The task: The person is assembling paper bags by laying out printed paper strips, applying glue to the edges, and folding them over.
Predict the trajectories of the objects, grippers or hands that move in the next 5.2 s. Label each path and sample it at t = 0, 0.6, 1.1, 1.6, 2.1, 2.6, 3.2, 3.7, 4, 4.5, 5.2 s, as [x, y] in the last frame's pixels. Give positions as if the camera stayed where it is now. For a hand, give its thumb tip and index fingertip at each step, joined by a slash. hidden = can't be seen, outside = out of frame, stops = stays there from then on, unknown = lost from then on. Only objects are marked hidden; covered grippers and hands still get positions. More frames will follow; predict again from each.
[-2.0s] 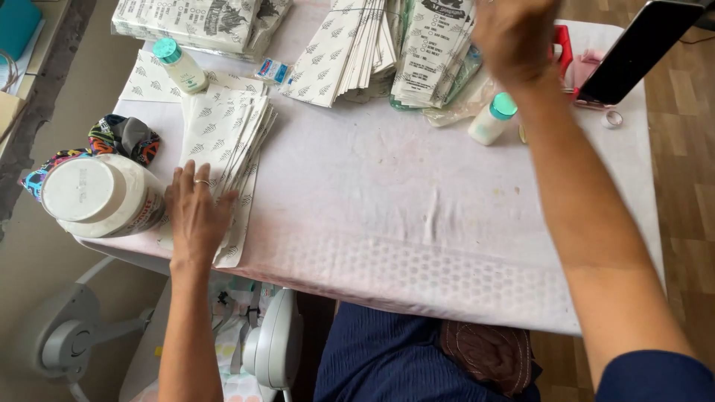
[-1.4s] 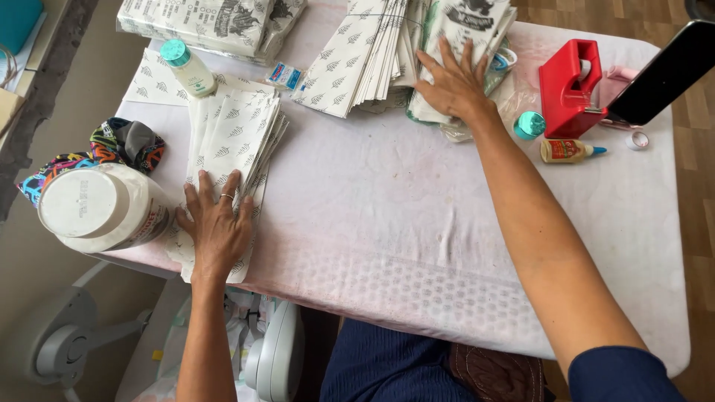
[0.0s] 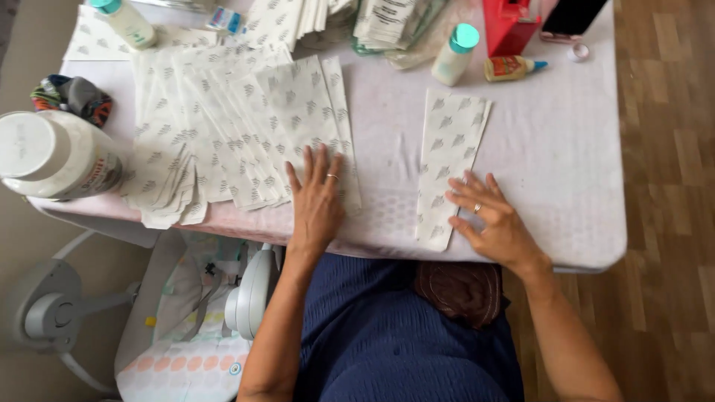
leaf-print paper strip: [450, 162] [452, 164] [453, 165] [453, 161] [556, 167] [564, 167] [564, 167] [564, 167] [564, 167] [611, 173] [606, 179]
leaf-print paper strip: hidden hidden hidden hidden [398, 138] [433, 147] [459, 157] [456, 156] [457, 158] [552, 167] [564, 172]
left hand: [333, 189]/[343, 152] [447, 250]/[445, 244] [448, 240]/[445, 239] [432, 239]/[439, 245] [403, 232]/[431, 199] [460, 249]/[460, 235] [462, 248]/[458, 244] [455, 242]/[457, 235] [450, 245]/[463, 219] [536, 249]/[552, 225] [346, 204]/[354, 168]
right hand: [446, 220]/[443, 195] [457, 251]/[462, 242] [459, 242]/[468, 245] [457, 237]/[449, 221] [543, 240]/[543, 219] [465, 245]/[463, 228] [473, 245]/[476, 244] [474, 240]/[476, 234] [526, 240]/[523, 223] [600, 246]/[607, 228] [614, 248]/[618, 236]

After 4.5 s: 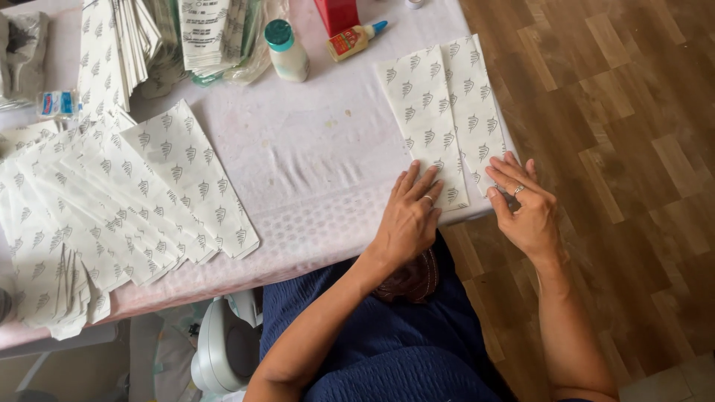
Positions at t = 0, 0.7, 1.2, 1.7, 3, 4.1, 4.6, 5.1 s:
pile of leaf-print paper strips: [112, 212] [107, 210] [89, 212] stops
leaf-print paper strip: hidden [180, 176] [316, 153] [328, 150] [349, 146] [387, 139] stops
leaf-print paper strip: hidden hidden [223, 217] [232, 193] [232, 193] [308, 137] [325, 150] [324, 152]
left hand: [438, 210]/[442, 182] [245, 239]/[232, 204] [337, 221]/[332, 201] [353, 240]/[343, 226] [373, 228]/[377, 210] [359, 226]/[358, 205] [360, 244]/[353, 231] [355, 234]/[352, 229]
right hand: [488, 187]/[485, 168] [490, 188]/[488, 176] [353, 246]/[342, 227] [363, 241]/[362, 228] [442, 204]/[436, 187] [414, 217]/[414, 203] [363, 243]/[361, 229] [359, 233]/[364, 231]

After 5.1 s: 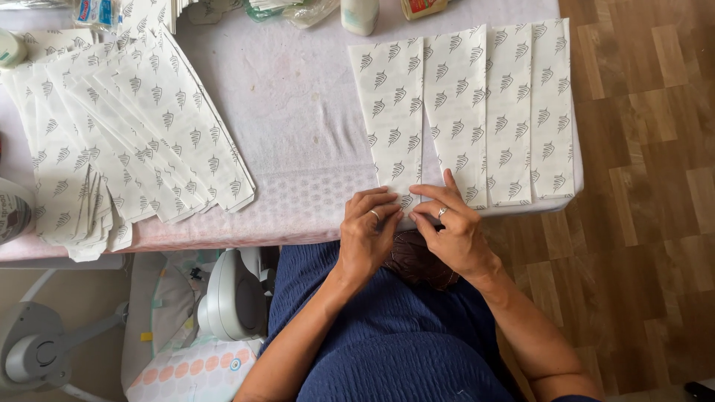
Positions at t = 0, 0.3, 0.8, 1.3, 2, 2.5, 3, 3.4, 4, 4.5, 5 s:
leaf-print paper strip: [391, 117] [392, 117] [413, 115] [421, 122] stops
leaf-print paper strip: hidden hidden hidden [176, 108] [377, 113] [376, 117] [377, 118] [379, 124] [389, 124] stops
leaf-print paper strip: hidden hidden hidden hidden hidden hidden hidden [185, 122] [329, 112] [325, 122] [326, 126]
left hand: [402, 211]/[399, 206] [393, 213]/[398, 198] [418, 211]/[428, 191] [253, 178]/[252, 149] [391, 183]/[386, 160] [388, 224]/[384, 214] [384, 211]/[380, 209] [289, 187]/[293, 172] [344, 211]/[356, 182] [340, 225]/[339, 215] [339, 215]/[338, 215]
right hand: [409, 211]/[414, 210] [417, 210]/[417, 208] [463, 205]/[468, 184] [430, 208]/[428, 191] [426, 207]/[424, 189] [396, 223]/[396, 212] [392, 212]/[398, 211] [394, 211]/[392, 202] [396, 214]/[386, 198] [353, 225]/[351, 212] [352, 216]/[357, 215]

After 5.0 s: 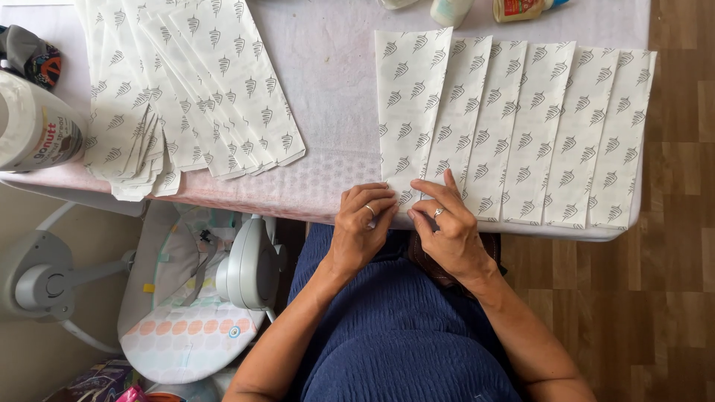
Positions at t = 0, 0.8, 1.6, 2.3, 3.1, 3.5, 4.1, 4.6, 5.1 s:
pile of leaf-print paper strips: [184, 89] [184, 89] [184, 89] [184, 89] [184, 89] [184, 89] [184, 89] [184, 89] [170, 97]
leaf-print paper strip: [246, 78] [337, 95] [356, 111] [357, 112] [368, 116] stops
leaf-print paper strip: hidden hidden hidden [219, 88] [298, 107] [302, 106] stops
left hand: [397, 204]/[395, 203] [383, 208]/[365, 172] [350, 212]/[349, 204] [326, 190]/[335, 183] [330, 194]/[324, 175] [322, 195]/[322, 177] [306, 209]/[306, 204] [300, 196]/[306, 191] [245, 142]/[224, 125]
right hand: [409, 208]/[414, 207] [411, 210]/[408, 196] [361, 212]/[365, 204] [362, 203]/[365, 196] [364, 203]/[362, 191] [363, 203]/[358, 190] [315, 209]/[321, 203] [320, 200]/[325, 200] [322, 201]/[321, 199]

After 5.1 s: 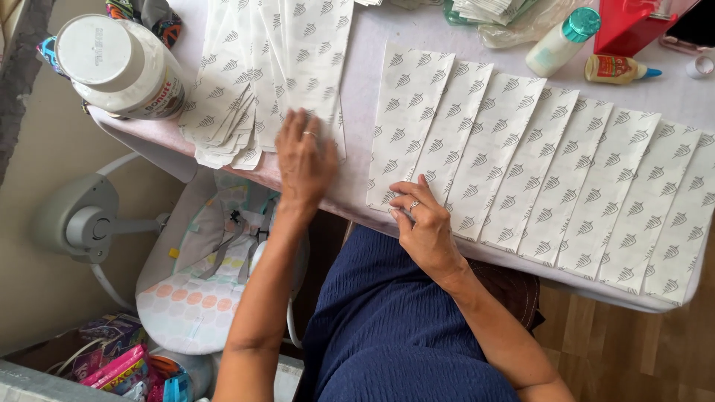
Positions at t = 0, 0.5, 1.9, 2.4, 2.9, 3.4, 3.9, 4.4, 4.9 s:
pile of leaf-print paper strips: [263, 80] [255, 83] [253, 84] [253, 84] [245, 81] [252, 66] [239, 52] [223, 78] [223, 78]
leaf-print paper strip: hidden hidden hidden hidden hidden hidden hidden [290, 53] [327, 86]
left hand: [328, 136]/[315, 117] [289, 121]/[291, 121] [336, 194]/[337, 189] [328, 181]/[337, 180] [307, 123]/[306, 109] [302, 121]/[284, 91] [225, 86]/[233, 80] [322, 128]/[308, 122] [327, 158]/[330, 145]
right hand: [392, 207]/[392, 204] [390, 208]/[390, 203] [346, 200]/[352, 195] [352, 194]/[355, 190] [353, 196]/[355, 190] [353, 196]/[355, 190] [353, 195]/[354, 188] [352, 194]/[349, 187] [353, 194]/[347, 181]

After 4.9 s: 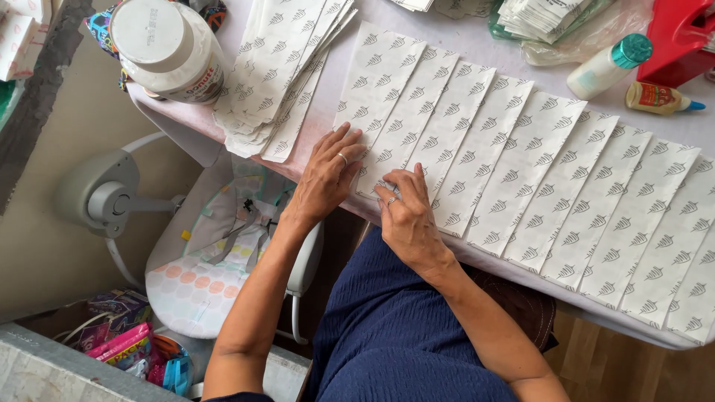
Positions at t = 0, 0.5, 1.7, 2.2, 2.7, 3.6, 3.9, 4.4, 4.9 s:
pile of leaf-print paper strips: [279, 73] [279, 73] [281, 53] [269, 63] stops
leaf-print paper strip: hidden hidden [288, 35] [304, 44] [337, 75] [330, 82] [331, 84] [336, 80] [339, 85]
left hand: [359, 159]/[365, 148] [331, 187]/[328, 179] [278, 110]/[271, 82] [296, 110]/[300, 103] [301, 146]/[308, 133] [283, 163]/[285, 157] [286, 156]/[286, 155] [291, 154]/[287, 150] [288, 155]/[297, 143]
right hand: [381, 198]/[377, 184] [337, 192]/[343, 184] [345, 186]/[348, 184] [344, 185]/[347, 182] [343, 184]/[339, 180] [297, 174]/[303, 166] [300, 168]/[305, 166] [304, 168]/[308, 161] [336, 152]/[336, 134]

